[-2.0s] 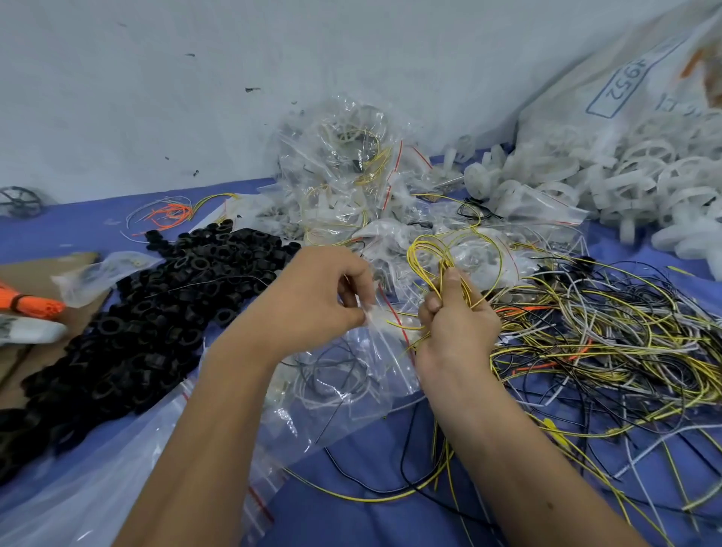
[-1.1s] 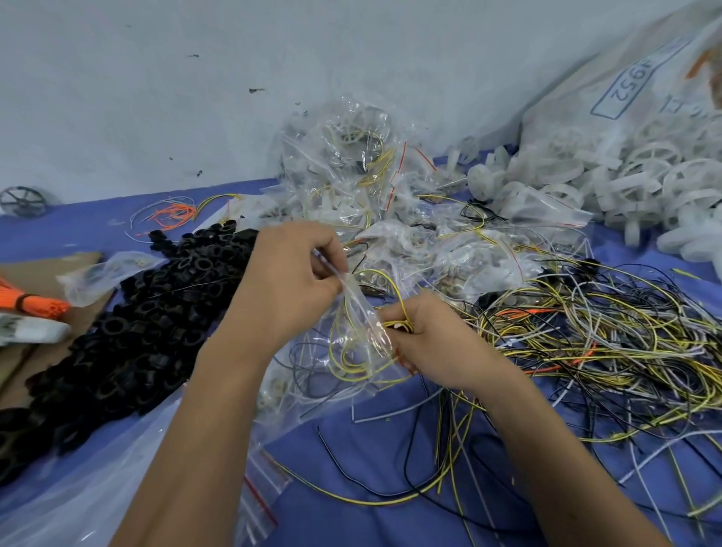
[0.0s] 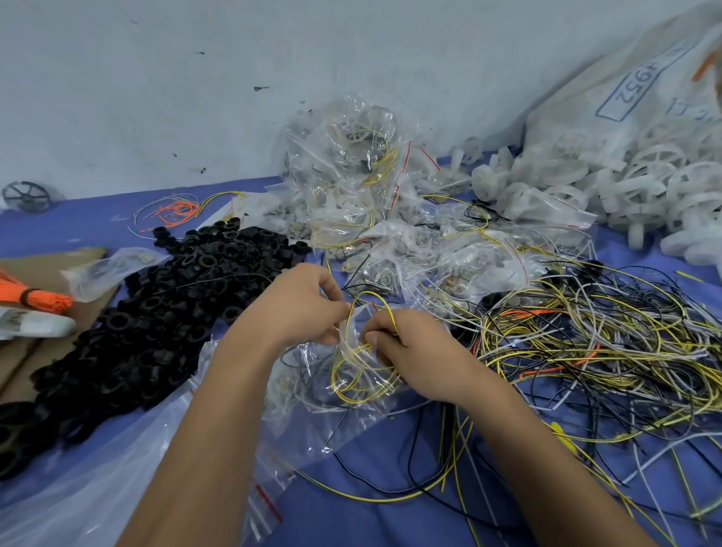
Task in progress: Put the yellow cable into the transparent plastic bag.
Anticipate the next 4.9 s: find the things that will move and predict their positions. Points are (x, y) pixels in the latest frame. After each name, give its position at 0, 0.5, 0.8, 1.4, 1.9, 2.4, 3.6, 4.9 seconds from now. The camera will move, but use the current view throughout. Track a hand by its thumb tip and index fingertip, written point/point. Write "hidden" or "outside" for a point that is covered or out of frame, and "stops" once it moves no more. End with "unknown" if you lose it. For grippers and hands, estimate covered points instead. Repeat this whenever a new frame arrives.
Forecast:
clear zip bag with red stripe: (327, 389) (338, 369) (337, 374) (340, 375) (336, 388) (323, 378) (339, 376) (339, 356)
coiled yellow cable: (364, 359) (360, 363) (363, 360) (363, 364) (355, 388) (349, 367) (330, 384) (357, 362)
left hand: (342, 308)/(337, 307) (357, 284)/(353, 281) (360, 293)/(358, 287) (360, 291)/(366, 286) (404, 320)/(404, 309) (329, 314)/(325, 307) (409, 272)/(390, 284) (394, 271)/(378, 291)
right hand: (371, 333)/(365, 348) (380, 343)/(399, 363) (369, 341)/(381, 359) (375, 300)/(389, 347) (378, 356)/(371, 345) (348, 324)/(355, 340) (358, 345)/(339, 326) (410, 307)/(432, 334)

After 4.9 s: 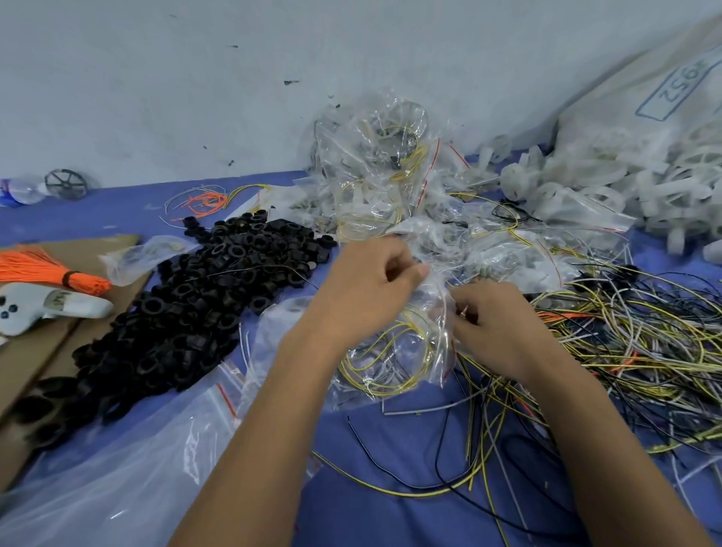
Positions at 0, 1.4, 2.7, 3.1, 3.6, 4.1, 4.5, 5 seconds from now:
clear zip bag with red stripe: (367, 350) (377, 362) (367, 372) (366, 366) (361, 354) (342, 371) (346, 363) (362, 351)
coiled yellow cable: (386, 356) (370, 385) (358, 393) (355, 397) (362, 377) (322, 383) (332, 375) (355, 358)
left hand: (426, 267)/(410, 286) (446, 257)/(436, 278) (397, 306)/(392, 317) (397, 291)/(395, 302) (371, 245)/(373, 264) (438, 261)/(434, 288) (434, 266)/(421, 309) (493, 236)/(478, 275)
right hand: (439, 304)/(462, 333) (396, 359)/(391, 351) (386, 352)/(383, 351) (373, 372)/(382, 371) (406, 310)/(405, 327) (416, 321)/(394, 337) (416, 330)/(411, 337) (510, 226)/(504, 234)

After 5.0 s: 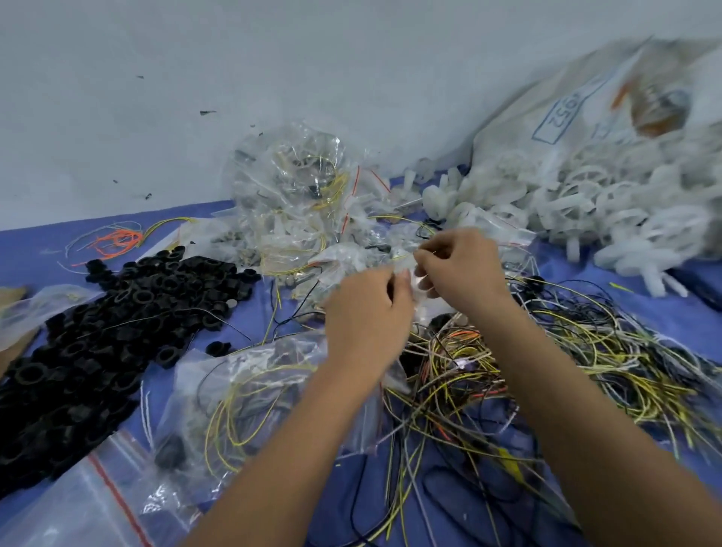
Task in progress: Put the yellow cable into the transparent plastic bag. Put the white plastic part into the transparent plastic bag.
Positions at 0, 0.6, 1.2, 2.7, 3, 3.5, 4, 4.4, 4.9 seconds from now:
clear zip bag with red stripe: (265, 406) (267, 378) (267, 378) (285, 414) (265, 409) (274, 412) (268, 407) (240, 398) (241, 380)
coiled yellow cable: (254, 417) (264, 383) (264, 383) (284, 437) (261, 423) (266, 445) (251, 443) (230, 417) (219, 392)
white plastic wheel part: hidden (468, 217) (462, 212) (372, 304) (347, 325) (303, 380) (275, 408) (246, 390) (244, 379)
left hand: (402, 266)/(390, 306) (447, 278)/(437, 259) (430, 237)/(412, 237) (332, 334)/(324, 340) (293, 320)/(287, 327) (341, 313)/(332, 318) (349, 302)/(335, 314) (335, 303)/(335, 312) (337, 296)/(330, 307)
right hand: (421, 253)/(416, 261) (463, 248)/(459, 240) (453, 238)/(446, 216) (372, 306)/(360, 304) (369, 318)/(352, 325) (323, 349)/(315, 340) (315, 376)/(308, 371) (336, 346)/(338, 353) (336, 237)/(311, 216)

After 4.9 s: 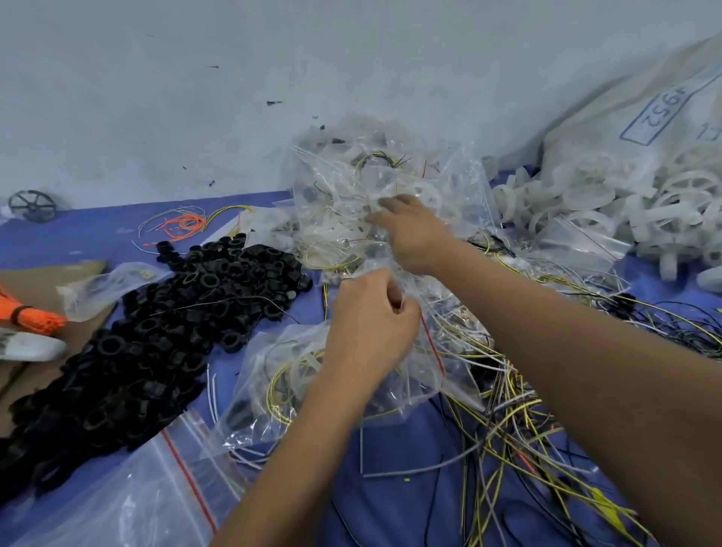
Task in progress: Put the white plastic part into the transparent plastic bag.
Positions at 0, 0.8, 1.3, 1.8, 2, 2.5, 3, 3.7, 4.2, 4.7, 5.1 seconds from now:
clear zip bag with red stripe: (316, 378) (312, 378) (310, 378) (308, 374) (322, 382) (334, 369) (336, 369) (342, 373) (343, 370) (341, 356) (351, 361)
coiled yellow cable: (296, 389) (291, 390) (289, 389) (288, 389) (311, 395) (328, 393) (330, 399) (332, 403) (337, 401) (336, 384) (341, 385)
white plastic wheel part: (307, 374) (304, 370) (301, 369) (299, 369) (306, 372) (323, 381) (330, 387) (331, 395) (334, 392) (328, 379) (343, 382)
white plastic wheel part: hidden hidden hidden hidden (419, 231) (435, 253) (402, 338) (366, 377) (364, 377) (358, 351) (371, 343)
filled clear bag with white wheels: (440, 197) (458, 208) (468, 205) (469, 203) (461, 201) (460, 222) stops
left hand: (406, 298)/(399, 309) (402, 295)/(393, 307) (398, 294)/(388, 303) (394, 292)/(385, 303) (390, 294)/(381, 304) (373, 294)/(366, 301) (381, 292)/(375, 303) (412, 293)/(404, 303) (407, 289)/(399, 300) (377, 260)/(368, 275) (394, 286)/(373, 279)
right hand: (400, 235)/(374, 211) (404, 232)/(401, 229) (380, 243)/(401, 221) (415, 238)/(418, 222) (434, 239)/(420, 223) (457, 249)/(453, 254) (415, 326)/(421, 321) (376, 365)/(387, 358) (382, 356)/(391, 367) (413, 325)/(397, 330) (445, 301)/(423, 309)

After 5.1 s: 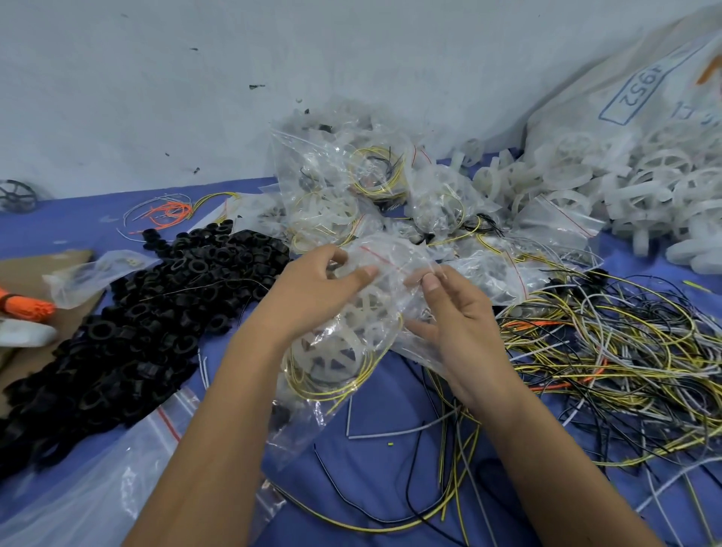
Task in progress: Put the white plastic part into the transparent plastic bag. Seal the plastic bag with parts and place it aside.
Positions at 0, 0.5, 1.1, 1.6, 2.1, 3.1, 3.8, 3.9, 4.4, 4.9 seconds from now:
clear zip bag with red stripe: (338, 338) (350, 368) (385, 406) (379, 412) (379, 420) stops
coiled yellow cable: (329, 361) (355, 379) (399, 406) (395, 410) (391, 415) stops
white plastic wheel part: (329, 355) (345, 387) (412, 414) (404, 426) (396, 412) stops
white plastic wheel part: (355, 318) (378, 337) (399, 364) (393, 376) (385, 374) stops
left hand: (377, 263)/(358, 258) (399, 278)/(382, 293) (363, 286)/(362, 293) (306, 337)/(282, 319) (412, 297)/(399, 285) (400, 299)/(395, 299) (393, 302)/(389, 304) stops
right hand: (425, 276)/(405, 284) (433, 266)/(413, 267) (421, 277)/(410, 302) (416, 289)/(410, 294) (401, 292)/(400, 287) (404, 290)/(401, 291) (400, 294)/(397, 296) (402, 295)/(397, 298) (398, 296)/(393, 299) (396, 298)/(389, 299)

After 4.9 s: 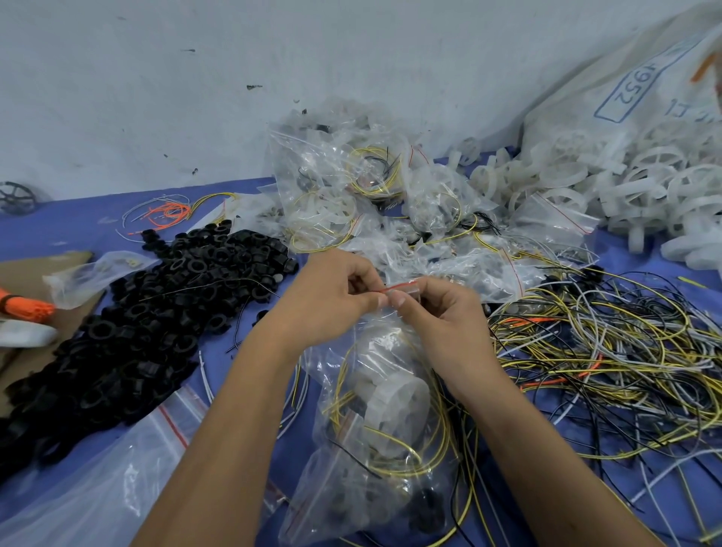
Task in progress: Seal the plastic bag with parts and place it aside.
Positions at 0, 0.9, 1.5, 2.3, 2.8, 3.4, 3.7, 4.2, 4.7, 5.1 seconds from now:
white plastic wheel part: (381, 370) (384, 364) (387, 362) (388, 360) (391, 356) stops
left hand: (393, 299)/(383, 302) (373, 304)/(368, 307) (370, 311)/(365, 312) (358, 307)/(356, 308) (349, 304)/(346, 305) (343, 302)/(337, 303) (321, 301)/(317, 305) (305, 298)/(303, 299) (318, 300)/(314, 304) (331, 295)/(320, 296)

